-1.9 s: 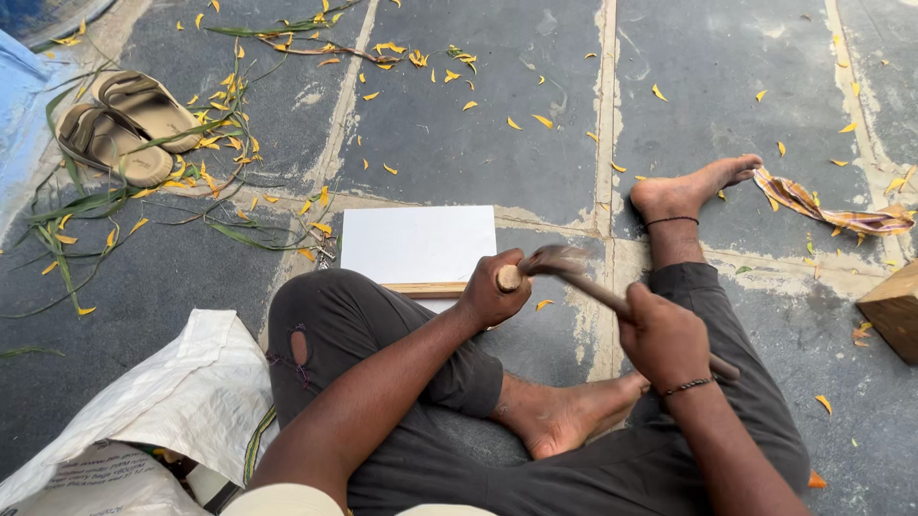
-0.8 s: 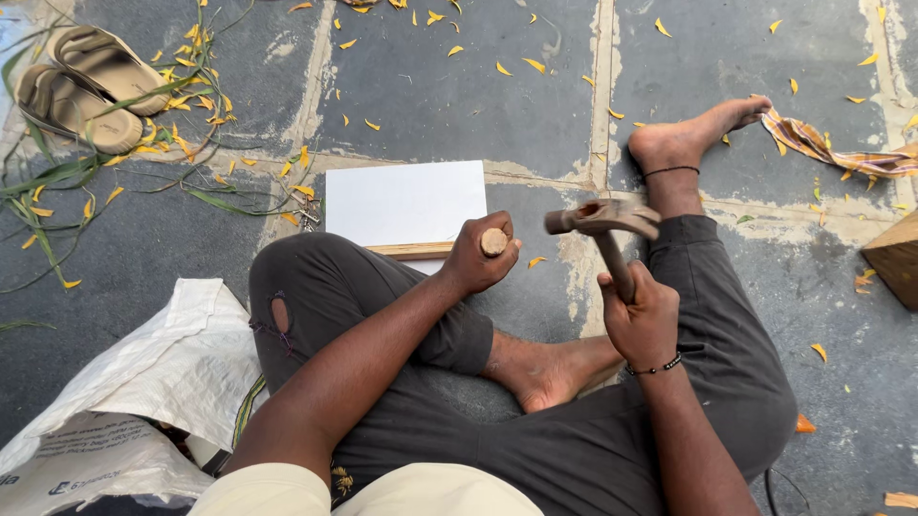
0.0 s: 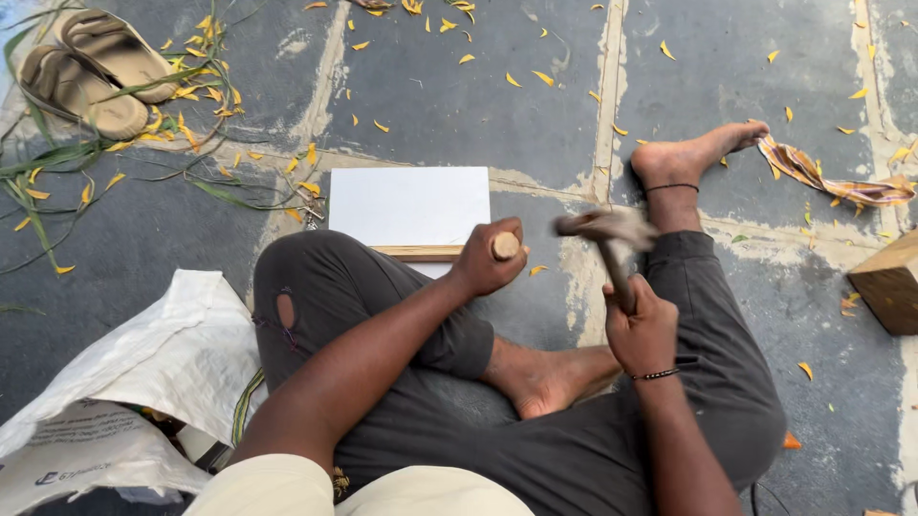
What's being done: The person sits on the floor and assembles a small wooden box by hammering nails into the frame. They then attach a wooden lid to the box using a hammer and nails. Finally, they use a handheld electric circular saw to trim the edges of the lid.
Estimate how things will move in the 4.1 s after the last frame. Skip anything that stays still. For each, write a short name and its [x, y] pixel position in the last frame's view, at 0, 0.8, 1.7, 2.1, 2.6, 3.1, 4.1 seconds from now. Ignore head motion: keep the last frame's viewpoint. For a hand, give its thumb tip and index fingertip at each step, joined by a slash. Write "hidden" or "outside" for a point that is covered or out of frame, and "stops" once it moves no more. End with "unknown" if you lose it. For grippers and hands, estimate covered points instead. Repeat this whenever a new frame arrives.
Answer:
claw hammer: [612, 264] [640, 261] [614, 278] [585, 275] [568, 281] [563, 284] [573, 266]
wooden-handled chisel: [503, 248] [495, 253] [465, 200] [466, 202] [460, 203] [459, 198] [479, 215]
left hand: [523, 252]/[506, 253] [523, 256]/[505, 257] [497, 195]/[478, 201] [498, 197]/[477, 201] [495, 201]/[477, 205] [498, 198]/[479, 205] [503, 219]/[489, 220]
right hand: [608, 283]/[626, 302] [620, 284]/[633, 305] [599, 291]/[602, 303] [569, 285]/[578, 298] [554, 288]/[557, 303] [547, 290]/[553, 309] [560, 287]/[568, 304]

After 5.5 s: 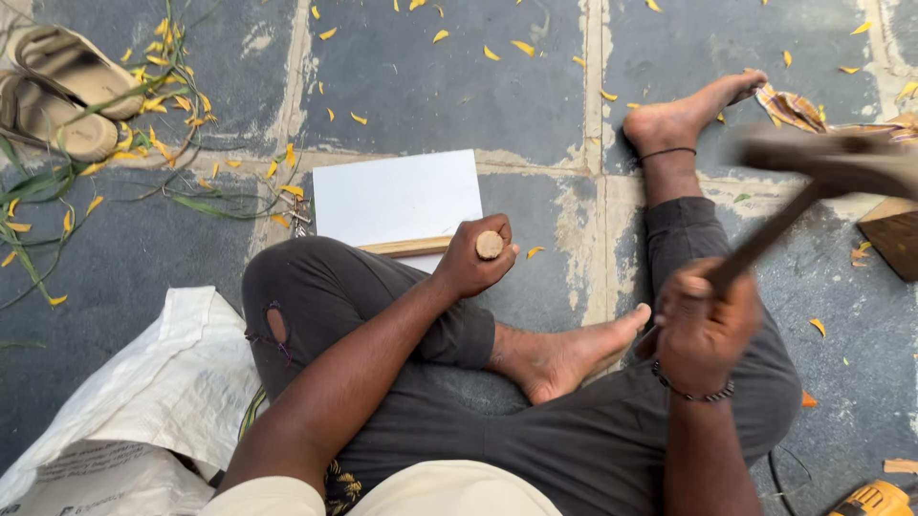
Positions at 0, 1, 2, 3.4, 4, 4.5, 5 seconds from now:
claw hammer: [775, 226] [848, 316] [681, 266] [589, 266] [614, 289] [583, 273] [584, 279]
wooden-handled chisel: [488, 248] [492, 247] [486, 233] [484, 223] [456, 189] [480, 190] [480, 199]
left hand: [513, 251]/[494, 254] [519, 250]/[499, 255] [515, 233]/[496, 240] [513, 223]/[492, 234] [486, 181]/[467, 178] [512, 195]/[503, 188] [516, 197]/[499, 207]
right hand: [698, 275]/[692, 279] [810, 314]/[773, 309] [633, 297]/[643, 312] [590, 300]/[587, 313] [610, 312]/[606, 311] [575, 292]/[572, 287] [576, 296]/[573, 289]

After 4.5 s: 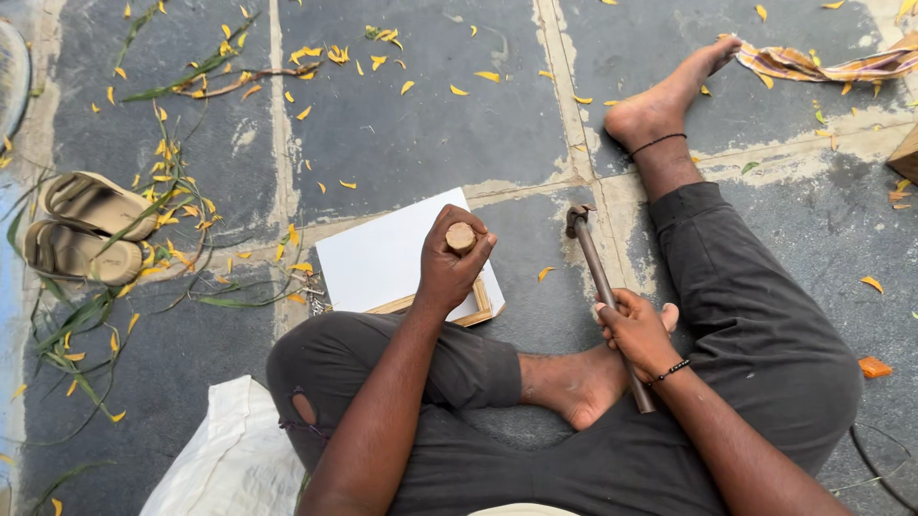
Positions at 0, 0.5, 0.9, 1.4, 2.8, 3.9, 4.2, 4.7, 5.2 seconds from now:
claw hammer: [601, 284] [603, 292] [603, 294] [765, 240] [612, 253] [629, 241] [587, 248] [587, 234] [585, 211]
left hand: [494, 236]/[482, 233] [501, 235]/[487, 248] [501, 238]/[489, 251] [509, 244]/[491, 259] [488, 225]/[474, 241] [508, 228]/[492, 241] [488, 217]/[476, 229] [339, 257]/[360, 227] [314, 268]/[302, 262]
right hand: [597, 306]/[594, 299] [597, 312]/[594, 303] [595, 315]/[594, 308] [667, 309]/[658, 298] [596, 303]/[607, 310] [603, 307]/[628, 303] [592, 290]/[613, 293] [600, 263]/[605, 248] [606, 245]/[612, 231]

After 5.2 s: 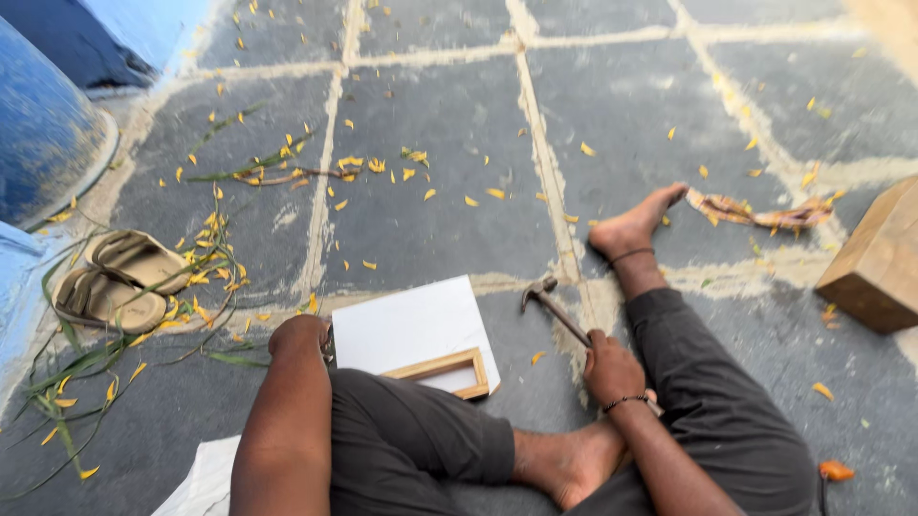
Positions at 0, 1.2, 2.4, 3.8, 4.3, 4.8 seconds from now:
claw hammer: [569, 324] [590, 323] stops
wooden box frame with attached white panel: [415, 344] [479, 284] [481, 319] [483, 320] [495, 315] [484, 313]
left hand: [318, 340]/[307, 334] [465, 326]/[473, 307] [492, 369]/[494, 349] [485, 363]/[491, 342] [487, 359]/[498, 340] [487, 347]/[491, 331]
right hand: [587, 351]/[593, 340] [550, 316]/[540, 320] [544, 346]/[548, 334] [551, 347]/[540, 343] [567, 352]/[555, 355] [558, 358]/[560, 329]

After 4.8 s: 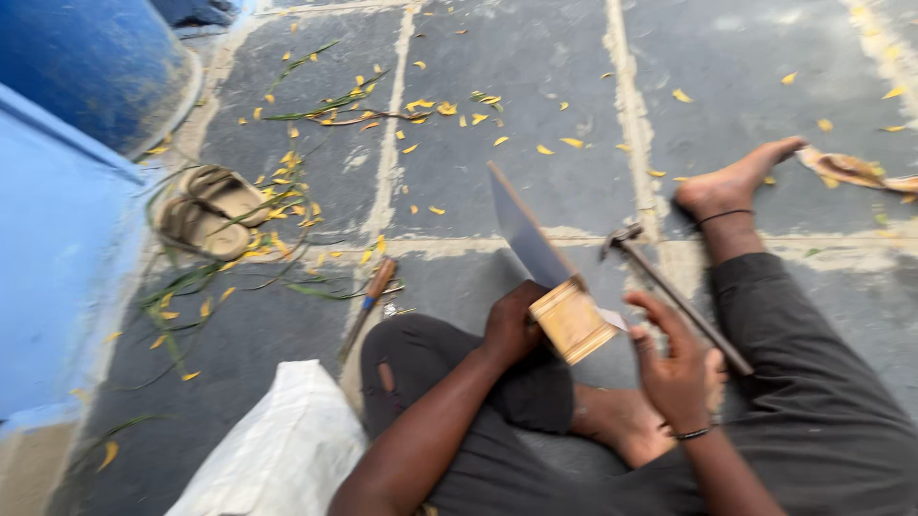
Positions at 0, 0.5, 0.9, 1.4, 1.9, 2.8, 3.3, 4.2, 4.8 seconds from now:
claw hammer: [671, 292] [671, 292] [671, 292] [671, 292] [671, 292] [671, 292] [671, 292] [650, 293] [677, 268]
wooden-handled chisel: [369, 304] [369, 304] [369, 304] [369, 304] [369, 304] [369, 304] [369, 304] [431, 251] [484, 206]
wooden box frame with attached white panel: [548, 275] [562, 292] [559, 275] [528, 282] [514, 307] [531, 331] [526, 318] [519, 282] [519, 282]
left hand: [547, 310]/[552, 294] [557, 313]/[557, 289] [546, 318]/[554, 292] [506, 308]/[516, 299] [498, 310]/[506, 303] [504, 329]/[508, 327] [500, 342]/[498, 337] [387, 286]/[372, 284] [482, 223]/[464, 205]
right hand: [630, 326]/[632, 295] [597, 329]/[597, 311] [627, 307]/[625, 296] [586, 341]/[580, 337] [602, 357]/[612, 315] [607, 323]/[594, 321] [602, 327]/[586, 319] [664, 311]/[684, 293] [675, 302]/[686, 297]

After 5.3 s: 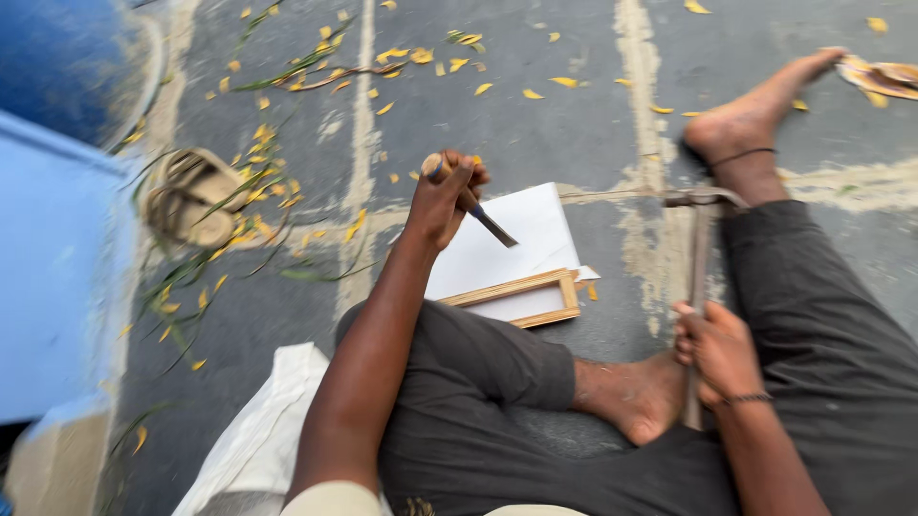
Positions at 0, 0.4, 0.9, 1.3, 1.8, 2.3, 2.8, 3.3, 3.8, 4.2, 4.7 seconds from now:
claw hammer: [699, 280] [656, 278] [657, 285] [672, 246] [669, 261] [675, 256] [666, 265] [730, 279] [675, 281] [657, 283] [654, 270]
wooden-handled chisel: [468, 199] [560, 241] [575, 243] [567, 244] [562, 241] [560, 238] [556, 240] [559, 248] [544, 218] [527, 244] [499, 301]
left hand: [469, 160]/[464, 167] [579, 223]/[560, 235] [583, 225]/[567, 235] [589, 233]/[568, 242] [594, 236]/[575, 244] [588, 236]/[575, 245] [585, 241]/[573, 247] [548, 205]/[545, 219] [567, 211]/[547, 221] [542, 253]/[529, 239] [524, 310]/[526, 299]
right hand: [677, 310]/[679, 318] [641, 304]/[647, 314] [642, 306]/[646, 316] [662, 292]/[658, 296] [680, 271]/[716, 272] [709, 276]/[736, 275] [698, 292]/[727, 288] [706, 305]/[713, 326] [659, 308]/[661, 325] [659, 310]/[665, 297] [628, 278]/[617, 267]

